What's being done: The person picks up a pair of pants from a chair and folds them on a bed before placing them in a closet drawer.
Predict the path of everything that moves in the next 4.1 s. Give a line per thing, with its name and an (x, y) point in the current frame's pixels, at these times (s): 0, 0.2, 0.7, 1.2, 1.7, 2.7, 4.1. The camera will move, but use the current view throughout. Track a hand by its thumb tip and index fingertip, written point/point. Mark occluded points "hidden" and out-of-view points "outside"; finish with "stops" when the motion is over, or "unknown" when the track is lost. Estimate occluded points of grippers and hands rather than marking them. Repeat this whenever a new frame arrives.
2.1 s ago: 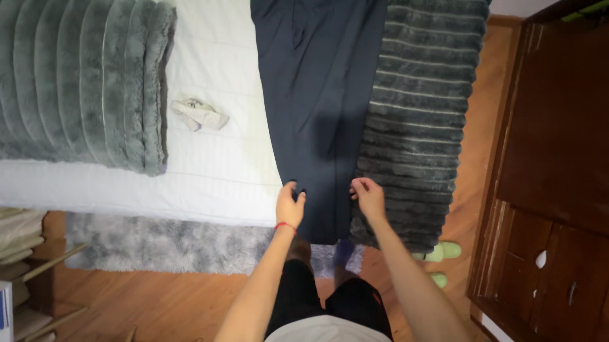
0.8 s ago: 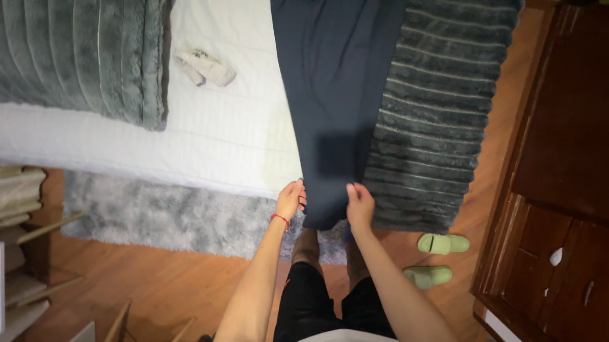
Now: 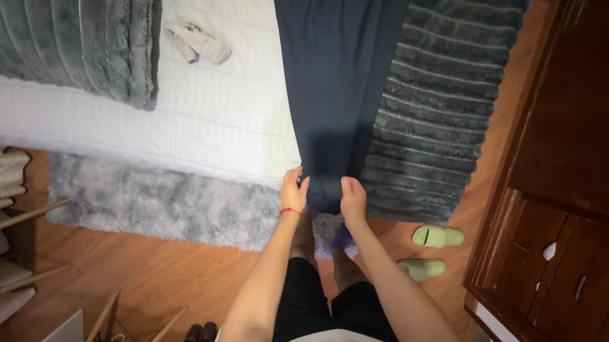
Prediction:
dark navy pants: (338, 52) (337, 55) (338, 55) (337, 61) (337, 57) (371, 121) (360, 49)
left hand: (305, 179)/(301, 168) (306, 181)/(307, 170) (314, 188)/(319, 185) (297, 181)/(296, 183) (311, 194)/(309, 193) (384, 252)/(380, 252) (298, 25)/(288, 31)
right hand: (346, 180)/(341, 182) (349, 178)/(341, 180) (351, 182)/(345, 182) (348, 183)/(356, 182) (342, 192)/(346, 196) (425, 237)/(411, 233) (402, 37)/(410, 45)

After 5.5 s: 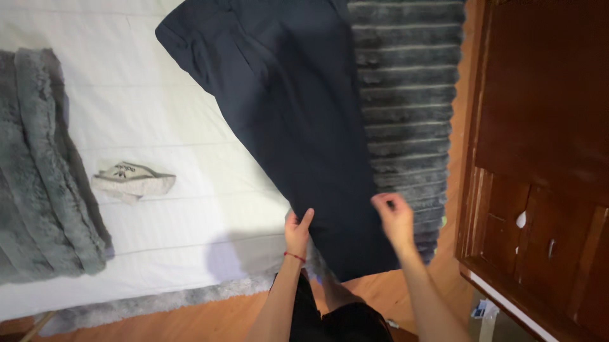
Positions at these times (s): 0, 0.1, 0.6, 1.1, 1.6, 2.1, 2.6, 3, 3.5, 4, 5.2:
dark navy pants: (300, 119) (299, 122) (305, 146) (312, 148) (320, 162) (334, 202) (334, 197) (338, 209) (319, 170) (311, 150) (315, 156)
left hand: (310, 210)/(309, 203) (314, 219)/(314, 212) (338, 248)/(337, 241) (346, 251)/(337, 260) (355, 274)/(354, 267) (366, 316)/(366, 306) (383, 319)/(382, 321) (363, 313)/(358, 308) (325, 234)/(303, 221) (343, 266)/(331, 263) (309, 217)/(300, 212)
right hand: (377, 199)/(380, 201) (369, 212)/(375, 210) (384, 237)/(385, 232) (399, 243)/(401, 243) (386, 269)/(389, 271) (401, 308)/(392, 305) (414, 305)/(407, 302) (419, 296)/(414, 281) (376, 210)/(374, 194) (387, 239)/(390, 229) (360, 204)/(367, 192)

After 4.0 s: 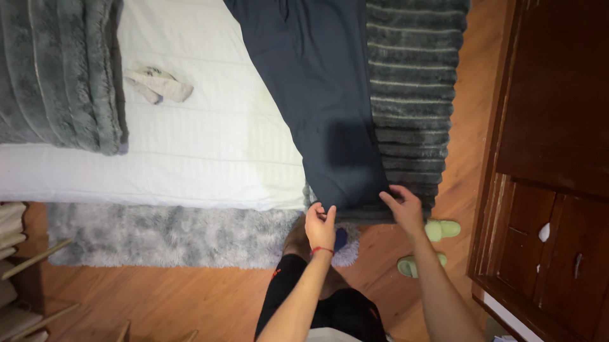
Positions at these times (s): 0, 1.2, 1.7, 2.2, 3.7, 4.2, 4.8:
dark navy pants: (319, 85) (320, 87) (319, 86) (326, 95) (320, 68) stops
left hand: (333, 206)/(321, 203) (306, 147)/(300, 146) (310, 139)/(296, 149) (319, 171)/(306, 166) (257, 38)/(257, 44) (278, 41)/(271, 53) (269, 48)/(270, 66)
right hand: (382, 190)/(387, 184) (358, 139)/(367, 133) (363, 140)/(378, 138) (389, 178)/(377, 172) (329, 13)/(330, 26) (327, 6)/(331, 13) (330, 7)/(333, 16)

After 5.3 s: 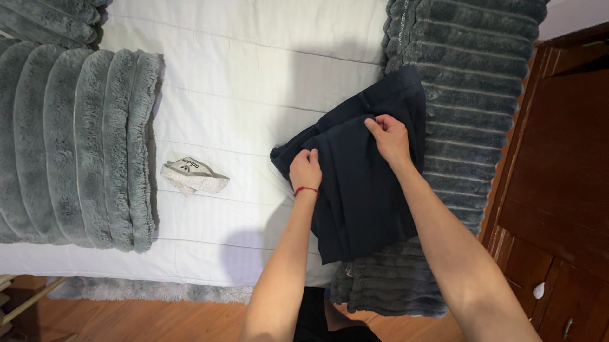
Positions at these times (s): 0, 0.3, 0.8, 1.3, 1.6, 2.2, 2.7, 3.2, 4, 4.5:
dark navy pants: (355, 168) (355, 168) (355, 166) (354, 166) (354, 170) (356, 168) (419, 268) outside outside outside
left hand: (313, 147)/(310, 158) (299, 144)/(300, 152) (310, 152)/(310, 154) (294, 136)/(297, 148) (308, 141)/(289, 139) (328, 156)/(318, 148) outside outside outside outside
right hand: (370, 119)/(371, 123) (368, 119)/(372, 123) (376, 120)/(379, 126) (364, 110)/(369, 119) (355, 135)/(368, 141) (363, 183)/(369, 178) (428, 255)/(417, 246) outside outside outside

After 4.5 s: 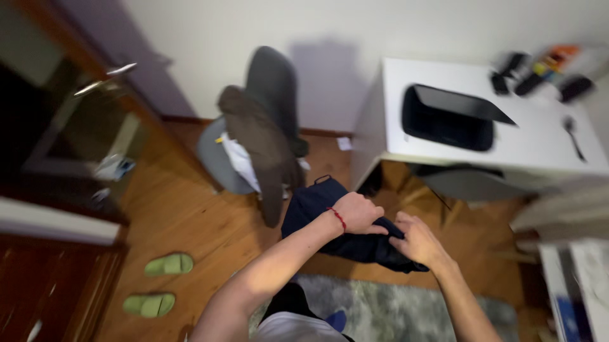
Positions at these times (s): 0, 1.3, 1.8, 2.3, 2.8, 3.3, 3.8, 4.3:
dark navy pants: (347, 231) (248, 161) (198, 261) outside outside outside outside outside
left hand: (384, 234)/(369, 219) (228, 170)/(215, 172) (234, 246)/(228, 253) outside outside outside outside outside
right hand: (392, 242)/(394, 233) (235, 152)/(246, 151) (165, 234)/(174, 236) outside outside outside outside outside

